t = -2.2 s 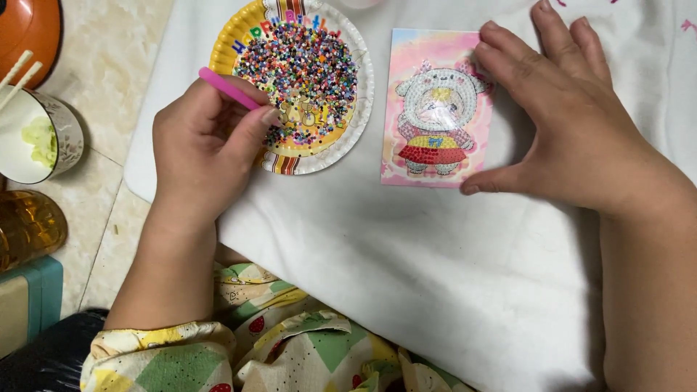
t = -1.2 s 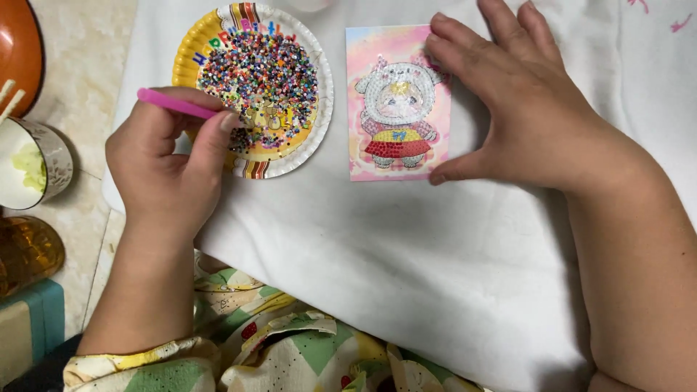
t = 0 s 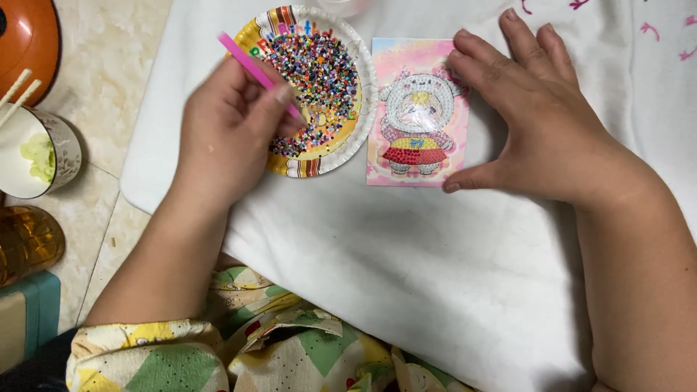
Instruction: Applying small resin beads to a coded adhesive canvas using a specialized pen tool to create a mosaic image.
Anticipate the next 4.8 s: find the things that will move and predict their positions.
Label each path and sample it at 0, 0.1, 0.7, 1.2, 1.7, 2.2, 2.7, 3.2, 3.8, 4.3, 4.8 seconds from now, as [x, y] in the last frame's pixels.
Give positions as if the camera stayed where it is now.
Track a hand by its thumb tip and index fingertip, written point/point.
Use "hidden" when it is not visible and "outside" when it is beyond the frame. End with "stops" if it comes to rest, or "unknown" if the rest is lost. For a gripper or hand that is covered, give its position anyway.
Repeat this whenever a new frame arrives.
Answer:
pink applicator pen: [261, 76] [281, 90] [277, 104] [281, 127] [274, 161] [278, 162] [253, 149] [401, 137] [403, 140] [289, 86] [267, 130]
yellow and white paper plate of beads: [295, 91] [305, 96] [295, 125] [294, 138] stops
left hand: [286, 88]/[283, 88] [302, 103]/[301, 102] [294, 127]/[297, 125] [299, 148]/[299, 143] [296, 167]/[295, 163] [301, 168]/[297, 163] [282, 158]/[281, 153] [419, 158]/[409, 150] [423, 156]/[411, 150] [345, 110]/[329, 92] [287, 134]/[300, 122]

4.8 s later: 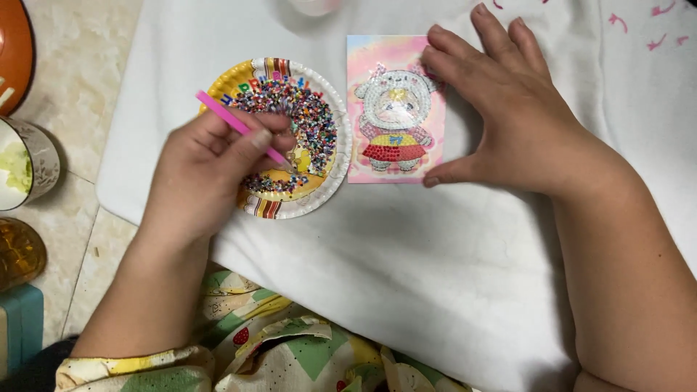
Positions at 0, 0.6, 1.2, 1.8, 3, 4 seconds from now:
pink applicator pen: [245, 131] [219, 122] [277, 133] [239, 122] [287, 140] [285, 148]
left hand: [266, 133]/[279, 122] [253, 123]/[251, 121] [301, 151]/[297, 151] [277, 134]/[269, 125] [313, 143]/[307, 139] [308, 145]/[305, 144]

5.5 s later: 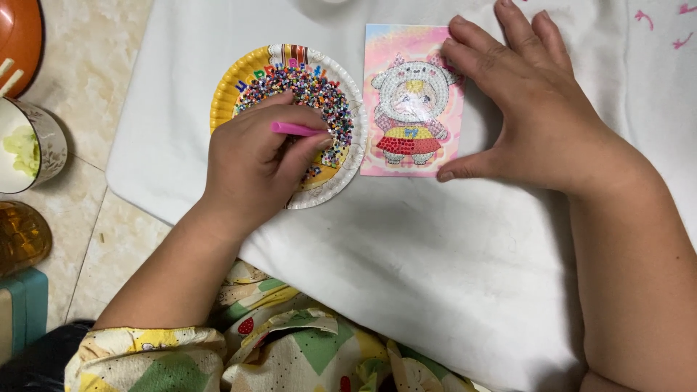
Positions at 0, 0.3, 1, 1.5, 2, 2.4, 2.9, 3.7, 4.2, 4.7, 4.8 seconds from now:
pink applicator pen: [300, 130] [282, 129] [398, 139] [402, 140] [241, 89] [277, 123] [271, 118] [288, 123] [287, 122] [257, 98] [279, 91]
left hand: [326, 134]/[322, 131] [319, 136]/[312, 125] [419, 149]/[413, 144] [421, 150]/[413, 143] [288, 97]/[272, 82] [306, 132]/[304, 124] [302, 120]/[296, 111] [319, 126]/[310, 119] [318, 126]/[312, 121] [289, 105]/[290, 97] [306, 111]/[305, 103]

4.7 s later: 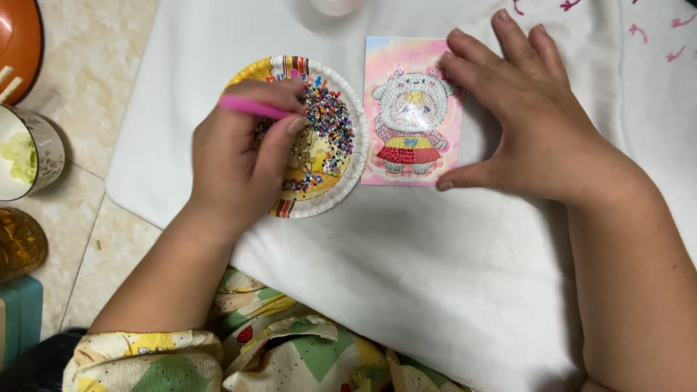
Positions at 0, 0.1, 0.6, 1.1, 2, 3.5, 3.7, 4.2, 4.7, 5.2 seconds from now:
pink applicator pen: [259, 109] [281, 102] [250, 102] [262, 85] [267, 87] [188, 35] [224, 75] [245, 84] [268, 105] [291, 127]
left hand: [291, 115]/[292, 107] [307, 121]/[307, 113] [290, 114]/[282, 102] [292, 95]/[283, 84] [310, 105]/[302, 89] [256, 48]/[231, 36] [266, 93]/[255, 72] [279, 96]/[268, 89] [299, 117]/[290, 109] [309, 156]/[310, 148]

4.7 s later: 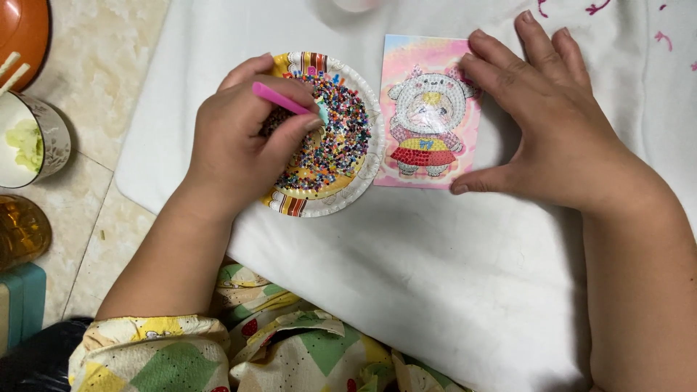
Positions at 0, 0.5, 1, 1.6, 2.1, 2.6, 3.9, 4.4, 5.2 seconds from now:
pink applicator pen: [284, 101] [308, 125] [255, 75] [286, 111] [287, 115] [273, 95] [436, 140] [199, 53] [230, 83]
left hand: [315, 114]/[306, 107] [324, 155]/[326, 147] [290, 101]/[281, 85] [312, 129]/[302, 130] [312, 131]/[304, 131] [312, 126]/[300, 103] [449, 154]/[433, 152] [235, 64]/[231, 73] [257, 90]/[272, 87]

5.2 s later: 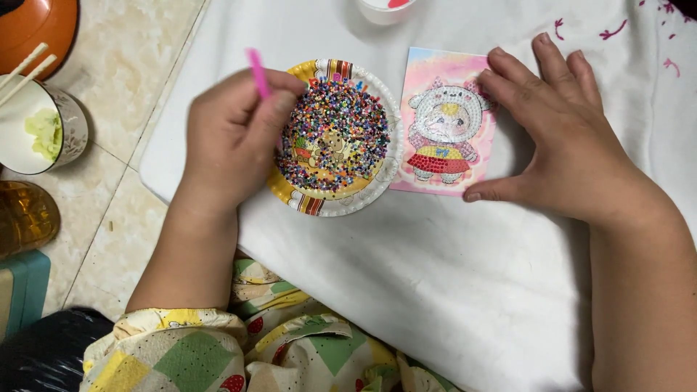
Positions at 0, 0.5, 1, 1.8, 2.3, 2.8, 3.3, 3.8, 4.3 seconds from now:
pink applicator pen: [261, 84] [240, 96] [259, 91] [280, 107] [272, 104] [397, 137] [433, 145] [438, 150] [225, 70]
left hand: [287, 92]/[300, 90] [254, 86]/[276, 114] [285, 91]/[285, 100] [314, 110]/[308, 112] [305, 106]/[309, 113] [422, 155]/[424, 146] [452, 157]/[446, 155] [458, 161]/[449, 157] [273, 68]/[268, 66]

